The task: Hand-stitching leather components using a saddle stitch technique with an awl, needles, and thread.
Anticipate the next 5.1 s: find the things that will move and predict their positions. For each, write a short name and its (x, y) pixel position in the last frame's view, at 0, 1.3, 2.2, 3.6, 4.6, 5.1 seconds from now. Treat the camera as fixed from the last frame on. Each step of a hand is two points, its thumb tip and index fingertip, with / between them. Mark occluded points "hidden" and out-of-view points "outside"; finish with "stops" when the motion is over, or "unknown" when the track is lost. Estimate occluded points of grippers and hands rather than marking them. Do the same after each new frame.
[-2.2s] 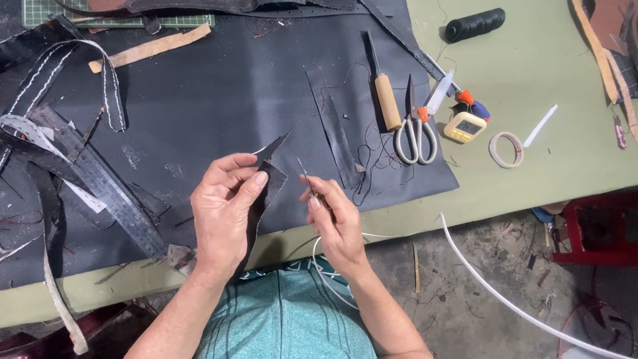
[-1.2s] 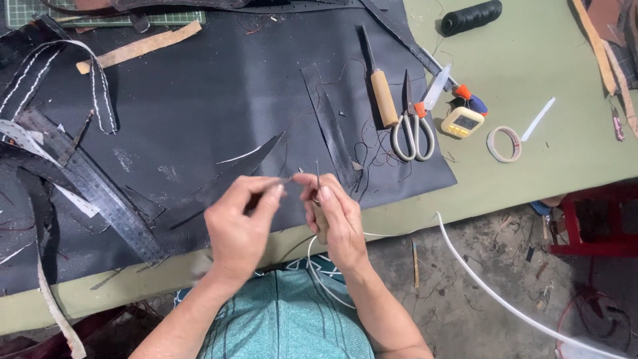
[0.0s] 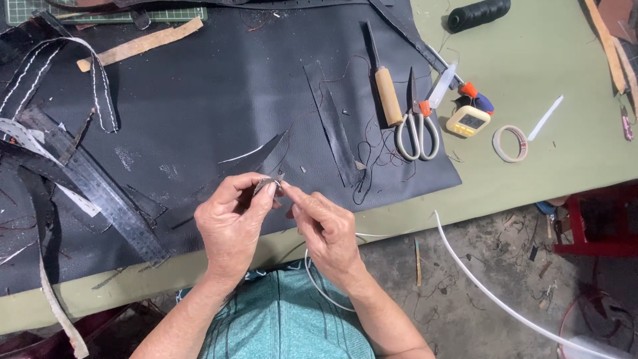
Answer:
black leather strip with grey backing: (257, 194) (259, 223) (287, 204) (286, 213) (167, 253) (190, 252)
small wooden-handled stitching awl: (299, 207) (301, 209) (303, 221) (302, 228) (191, 205) (105, 204)
thin reddish-brown thread: (285, 155) (287, 155) (297, 158) (295, 159) (216, 166) (217, 128)
left hand: (275, 185)/(271, 178) (274, 188)/(269, 181) (284, 213)/(285, 208) (280, 210)/(284, 212) (112, 169)/(97, 184) unknown
right hand: (294, 207)/(281, 184) (302, 206)/(285, 186) (315, 216)/(299, 202) (303, 223)/(293, 208) (320, 165)/(306, 152) (394, 144)/(392, 137)

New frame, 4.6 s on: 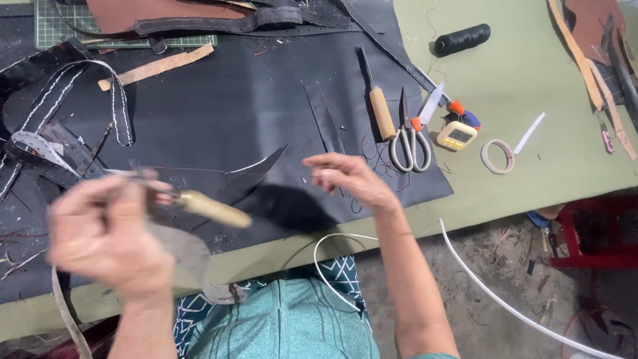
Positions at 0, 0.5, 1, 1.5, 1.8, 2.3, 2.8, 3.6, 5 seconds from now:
black leather strip with grey backing: (179, 249) (201, 248) (222, 247) (243, 246) (244, 253) (243, 255) (244, 252) (245, 247) (243, 204)
small wooden-handled stitching awl: (202, 205) (127, 203) (26, 199) (283, 244) (283, 260) (281, 263) (280, 260) (286, 250) (285, 232)
thin reddish-brown thread: (224, 172) (223, 141) (377, 148) (289, 180) (277, 183) (281, 190) (289, 185) (270, 183) (304, 177)
right hand: (319, 173)/(306, 161) (387, 154)/(385, 148) (395, 139)/(403, 148) (299, 149)/(292, 148) (286, 175)/(269, 174) (292, 193)/(272, 189) (305, 183)/(291, 184) (274, 187)/(262, 169) (286, 230)/(276, 201)

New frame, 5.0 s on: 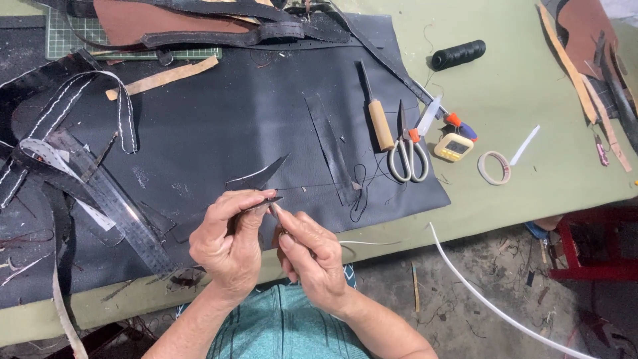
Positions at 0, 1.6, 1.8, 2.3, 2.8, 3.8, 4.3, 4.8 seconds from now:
black leather strip with grey backing: (244, 211) (240, 241) (235, 240) (197, 237) (70, 264) (243, 261) (214, 265) (227, 274)
small wooden-handled stitching awl: (285, 239) (297, 209) (310, 154) (331, 123) (317, 129) (321, 152) stops
thin reddish-brown thread: (304, 186) (264, 197) (274, 176) (231, 168) hidden (364, 198) (381, 223) (309, 204)
left hand: (263, 203)/(258, 200) (238, 174)/(239, 174) (232, 170)/(234, 170) (175, 157)/(168, 159) (75, 150)/(74, 146) (255, 180)/(256, 178) (207, 179)/(206, 179) (232, 190)/(230, 185)
right hand: (285, 238)/(276, 209) (298, 212)/(289, 196) (308, 160)/(306, 149) (325, 119)/(322, 121) (312, 133)/(314, 120) (427, 204)/(414, 217) (613, 252)/(597, 258) (373, 175)/(390, 153)

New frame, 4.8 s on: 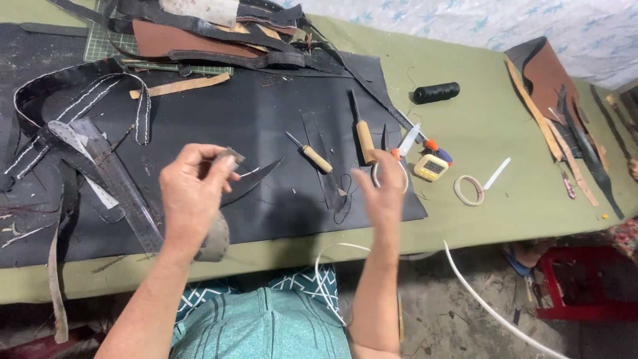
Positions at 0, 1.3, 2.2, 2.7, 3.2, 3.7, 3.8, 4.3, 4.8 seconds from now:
black leather strip with grey backing: (216, 231) (253, 187) (269, 196) (265, 198) (259, 201) (243, 197) (249, 198) (250, 185) (245, 188)
small wooden-handled stitching awl: (312, 155) (312, 155) (312, 155) (312, 155) (312, 155) (312, 155) (312, 155) (304, 153) (272, 179)
thin reddish-brown thread: (294, 179) (334, 176) (325, 174) (326, 173) (320, 174) (317, 175) (322, 174) (338, 174) (312, 176)
left hand: (230, 159)/(229, 154) (266, 177)/(273, 179) (277, 187)/(272, 181) (272, 183)/(269, 178) (259, 174)/(265, 187) (250, 174)/(247, 170) (253, 175)/(252, 170) (239, 162)/(240, 153) (239, 161)/(238, 152)
right hand: (353, 171)/(368, 153) (299, 176)/(277, 171) (290, 182)/(281, 181) (280, 187)/(276, 185) (274, 189)/(273, 191) (268, 186)/(265, 188) (263, 184)/(261, 184) (301, 168)/(307, 148) (275, 188)/(267, 167)

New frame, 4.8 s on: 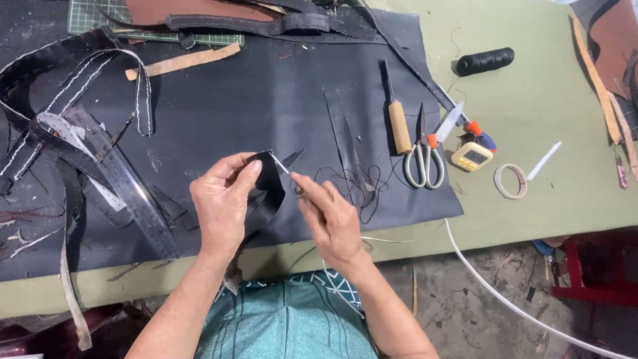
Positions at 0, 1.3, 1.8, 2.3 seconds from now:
right hand: (303, 199)/(293, 175) (300, 203)/(289, 181) (300, 202)/(289, 180) (299, 204)/(283, 184)

